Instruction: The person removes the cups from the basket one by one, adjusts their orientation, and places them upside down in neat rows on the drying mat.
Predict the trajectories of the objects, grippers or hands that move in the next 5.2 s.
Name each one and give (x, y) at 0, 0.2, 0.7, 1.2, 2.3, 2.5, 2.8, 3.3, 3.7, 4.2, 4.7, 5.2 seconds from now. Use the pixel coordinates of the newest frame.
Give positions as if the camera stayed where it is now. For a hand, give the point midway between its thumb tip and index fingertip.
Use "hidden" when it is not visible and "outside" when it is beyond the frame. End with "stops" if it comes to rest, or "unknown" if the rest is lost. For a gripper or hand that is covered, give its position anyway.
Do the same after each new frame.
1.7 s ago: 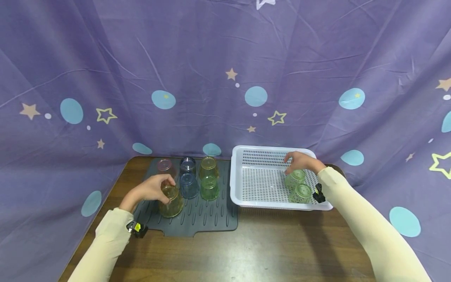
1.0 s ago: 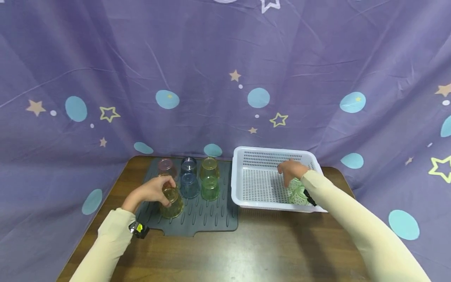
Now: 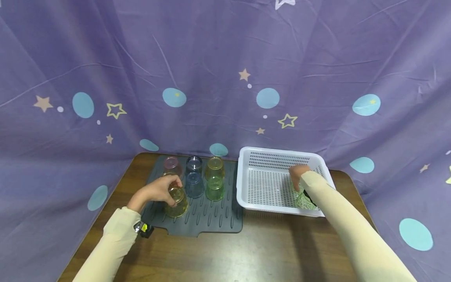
green glass cup: hidden hidden hidden (297, 183) (288, 162) (283, 153) (275, 144) (258, 140) (255, 139) (246, 136) (233, 139) (223, 157)
left hand: (172, 197) (172, 197) (172, 198) (171, 198) (185, 182) (192, 171) (207, 152) (234, 138) (239, 135) (231, 131) (219, 134) (214, 152)
right hand: (294, 186) (294, 187) (294, 187) (286, 176) (285, 159) (284, 150) (278, 142) (261, 138) (254, 136) (258, 136) (269, 162) (288, 186)

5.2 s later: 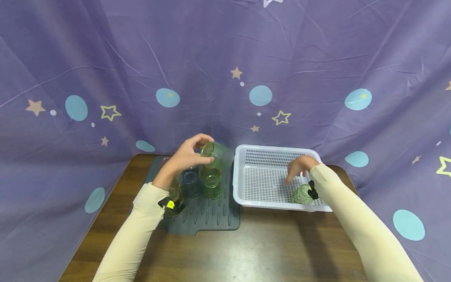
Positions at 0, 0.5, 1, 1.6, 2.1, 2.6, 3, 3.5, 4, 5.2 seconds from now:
green glass cup: (216, 155) (212, 176) (206, 186) (201, 191) (196, 194) (195, 197) (195, 200) (195, 202) stops
green glass cup: (302, 195) (302, 195) (302, 194) (303, 194) (302, 194) (300, 189) (298, 190) (297, 189) hidden (304, 177)
left hand: (208, 151) (207, 171) (200, 183) (196, 188) (191, 190) (190, 194) (189, 198) (189, 201) stops
right hand: (284, 182) (290, 190) (294, 193) (294, 195) (293, 193) (287, 186) (288, 188) (287, 186) (287, 188) (287, 171)

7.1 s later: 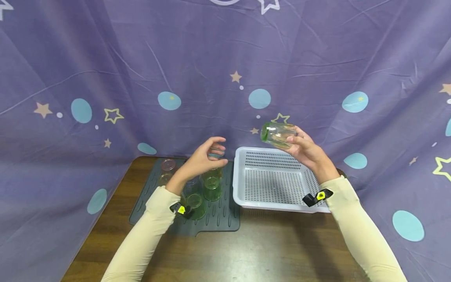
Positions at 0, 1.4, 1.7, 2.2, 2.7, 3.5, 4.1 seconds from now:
green glass cup: (278, 135) (251, 143) (249, 143) (239, 143) (229, 152) (217, 171) (218, 184)
left hand: (221, 151) (241, 139) (239, 139) (228, 138) (222, 146) (212, 168) (213, 182)
right hand: (279, 132) (251, 138) (250, 138) (269, 132) (301, 142) (318, 168) (318, 179)

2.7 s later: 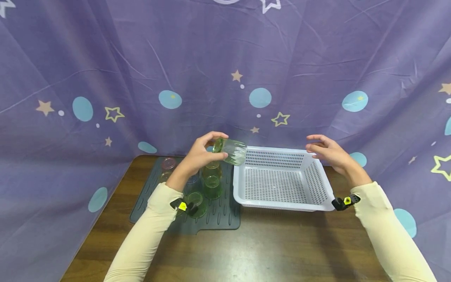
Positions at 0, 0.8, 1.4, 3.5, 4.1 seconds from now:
green glass cup: (230, 151) (217, 170) (218, 183) (219, 207) (220, 207)
left hand: (223, 146) (212, 167) (213, 181) (216, 207) (215, 207)
right hand: (301, 142) (318, 167) (317, 178) unknown

